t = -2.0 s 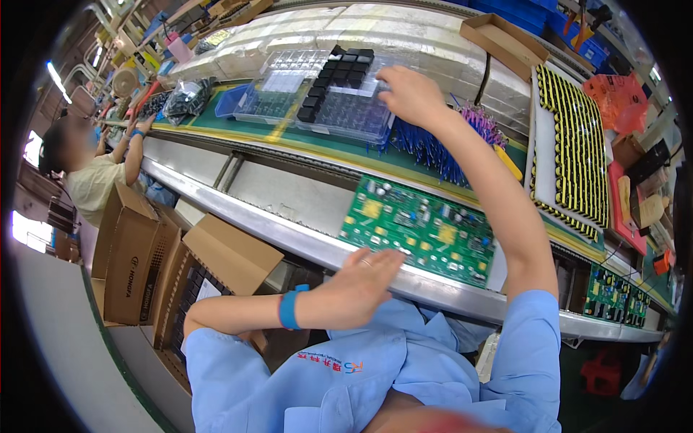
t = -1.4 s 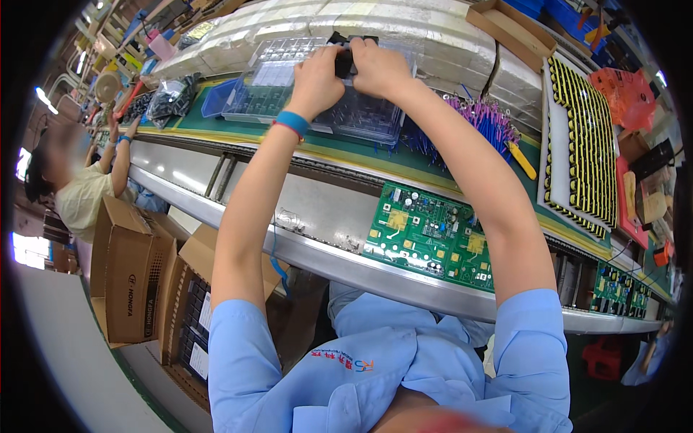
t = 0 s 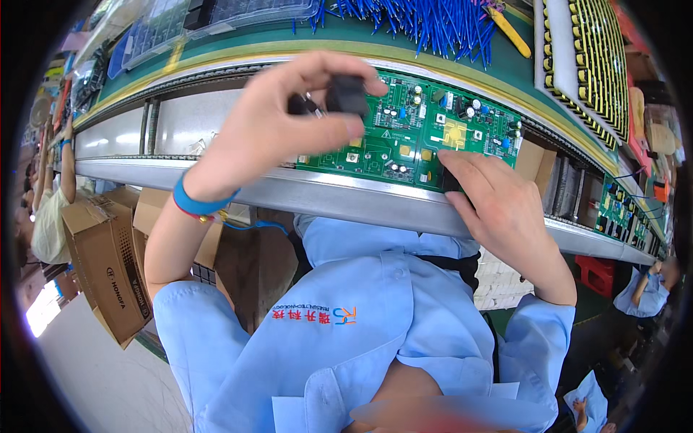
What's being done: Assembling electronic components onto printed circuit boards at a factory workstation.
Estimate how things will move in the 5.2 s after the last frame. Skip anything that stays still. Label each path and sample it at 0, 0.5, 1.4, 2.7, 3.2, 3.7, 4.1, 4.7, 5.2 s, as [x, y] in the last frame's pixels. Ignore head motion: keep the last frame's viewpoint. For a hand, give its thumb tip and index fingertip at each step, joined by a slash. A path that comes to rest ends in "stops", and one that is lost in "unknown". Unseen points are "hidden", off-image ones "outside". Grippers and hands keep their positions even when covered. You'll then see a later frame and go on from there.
black relay: [498, 199] [521, 199] [494, 185] stops
black relay: [346, 95] [358, 121] [376, 161] stops
black relay: [303, 105] [317, 124] [345, 164] [300, 133] [322, 155] stops
yellow and black transformer: hidden hidden hidden hidden hidden hidden hidden [521, 121] [504, 124]
yellow and black transformer: hidden hidden hidden hidden hidden hidden hidden [539, 126] [521, 130]
left hand: [346, 129]/[369, 72] [365, 179]/[389, 142] [370, 192]/[372, 126] [320, 166]/[316, 99] [313, 173]/[337, 134] [304, 120]/[319, 77] outside outside outside
right hand: [460, 194]/[447, 154] [491, 237]/[501, 184] [494, 205]/[493, 161] unknown

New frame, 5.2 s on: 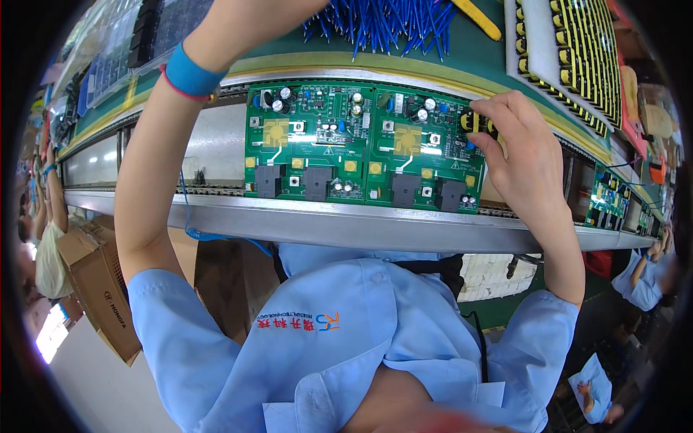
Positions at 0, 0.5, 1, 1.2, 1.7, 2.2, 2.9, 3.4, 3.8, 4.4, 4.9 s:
yellow and black transformer: [493, 127] [507, 119] [509, 120] [510, 119] [523, 121] [365, 107] [345, 100] [339, 102] stops
blue wire with pink ring terminal: hidden hidden hidden hidden hidden hidden outside [264, 78] [266, 79] [258, 68] [224, 57]
left hand: outside [399, 68]/[395, 71] [406, 87]/[391, 84] [401, 89]/[391, 83] [390, 2]/outside outside outside [225, 65]/[229, 71] [238, 70]/[239, 74] [248, 60]/[250, 55] [234, 141]/[243, 130]
right hand: [485, 136]/[483, 108] [485, 130]/[487, 105] [491, 134]/[488, 109] [491, 133]/[488, 107] [507, 140]/[505, 112] [386, 126]/[353, 95] [364, 110]/[323, 70] [367, 141]/[340, 98] [396, 141]/[373, 99] [398, 141]/[378, 101] [373, 212]/[357, 185]

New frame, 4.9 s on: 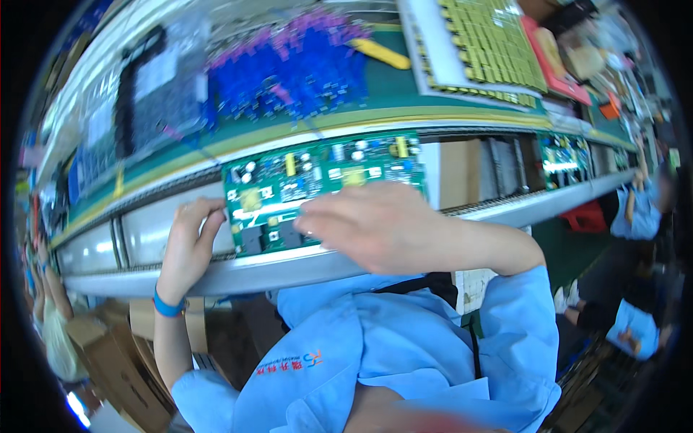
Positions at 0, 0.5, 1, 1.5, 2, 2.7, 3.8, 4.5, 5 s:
green circuit board panel: [325, 189] [431, 179] [497, 166] [529, 163] [559, 156] [575, 159] stops
left hand: [217, 213]/[222, 204] [321, 189]/[328, 181] [371, 194]/[381, 182] [320, 199]/[324, 191] [325, 215]/[328, 204] [335, 218]/[337, 207] [318, 202]/[319, 193] [317, 198]/[317, 188] [315, 200]/[309, 190]
right hand: [334, 237]/[315, 219] [354, 278]/[339, 263] [415, 209]/[417, 204] [459, 186]/[461, 184] [518, 166]/[516, 166] [495, 126]/[494, 125] [335, 181]/[351, 171] [345, 181]/[358, 172] [374, 182]/[374, 167]

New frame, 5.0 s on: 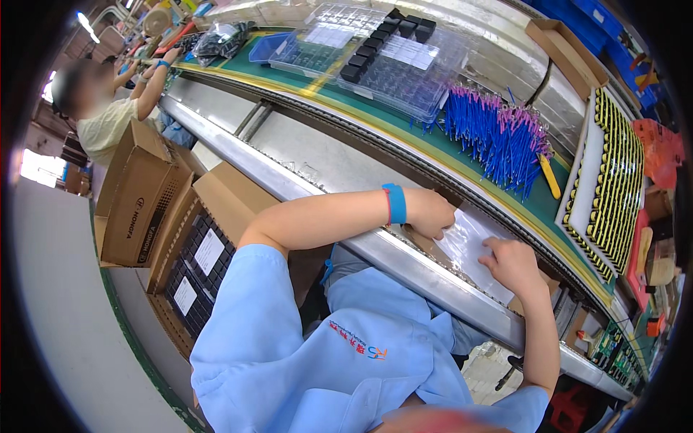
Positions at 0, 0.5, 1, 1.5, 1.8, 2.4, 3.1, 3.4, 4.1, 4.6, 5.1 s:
yellow utility knife: [549, 176] [549, 176] [549, 176] [549, 176] hidden hidden hidden hidden [542, 162] [559, 161] [556, 165]
left hand: [436, 239]/[435, 229] [437, 239]/[438, 229] [435, 240]/[438, 230] [436, 239]/[439, 228] [439, 236]/[437, 226] [458, 229]/[439, 219] [458, 230]/[439, 220] [449, 233]/[451, 224] [173, 236]/[168, 237] [207, 248]/[190, 253] [214, 264]/[202, 271]
right hand: [483, 261]/[491, 252] [482, 266]/[488, 252] [482, 265]/[487, 251] [480, 268]/[486, 254] [483, 268]/[486, 252] [495, 265]/[493, 245] [496, 266]/[492, 244] [486, 266]/[485, 246] [543, 188]/[540, 175] [565, 173]/[563, 153] [560, 175]/[563, 161]

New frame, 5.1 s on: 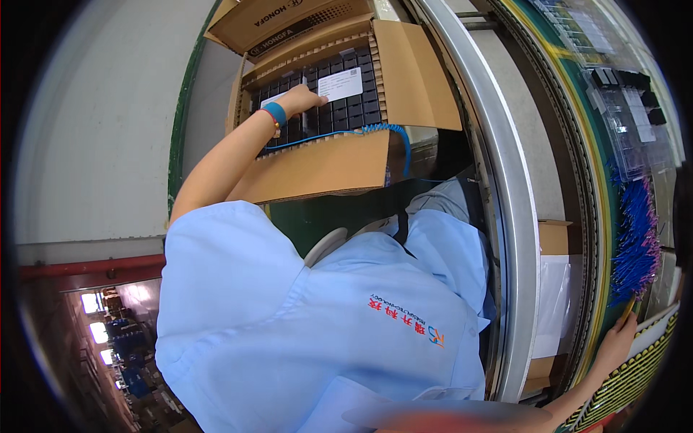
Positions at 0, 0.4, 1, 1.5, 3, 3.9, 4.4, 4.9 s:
yellow utility knife: [627, 310] [621, 310] [620, 307] [622, 307] [595, 246] [626, 293] [635, 330] [552, 262]
clear labelled tray full of black relays: [277, 110] [277, 110] [288, 112] [282, 116] [504, 233] [598, 331] [646, 276] hidden
left hand: [329, 101]/[309, 99] [343, 82]/[331, 87] [302, 97]/[300, 100] [303, 97]/[294, 103] [331, 130]/[383, 113] [489, 182]/[517, 180] [591, 127]/[613, 137] [619, 103]/[637, 113]
right hand: [624, 319]/[633, 313] [618, 323]/[627, 315] [618, 322]/[626, 315] [619, 320]/[627, 314] [605, 296]/[594, 273] [625, 336]/[612, 328] [625, 354]/[616, 342] [541, 289]/[541, 291]

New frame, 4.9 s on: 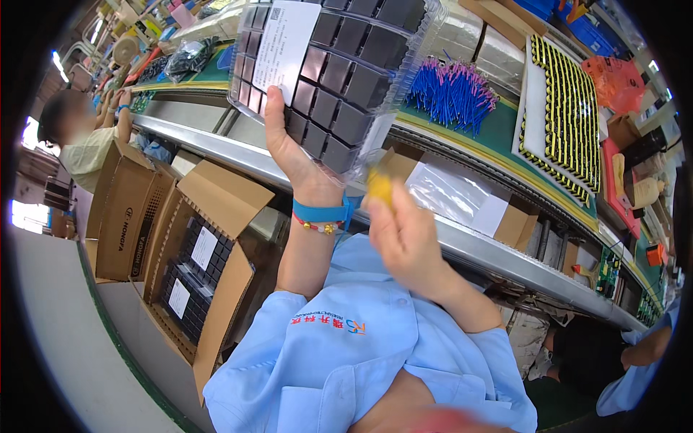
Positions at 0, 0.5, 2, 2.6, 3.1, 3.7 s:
yellow utility knife: [379, 187] [549, 126] [506, 170] [501, 182] [488, 186] [482, 199]
clear labelled tray full of black relays: [325, 70] [429, 214] [338, 180] [167, 214] [175, 278] [183, 284]
left hand: [268, 90]/[297, 65] [382, 246]/[380, 191] [304, 193]/[318, 173] [138, 235]/[151, 224] [156, 288]/[165, 283] [165, 302]/[172, 291]
right hand: [372, 209]/[378, 209] [554, 139]/[539, 124] [505, 172]/[505, 179] [499, 185]/[492, 186] [487, 188]/[482, 190] [483, 200]/[480, 205]

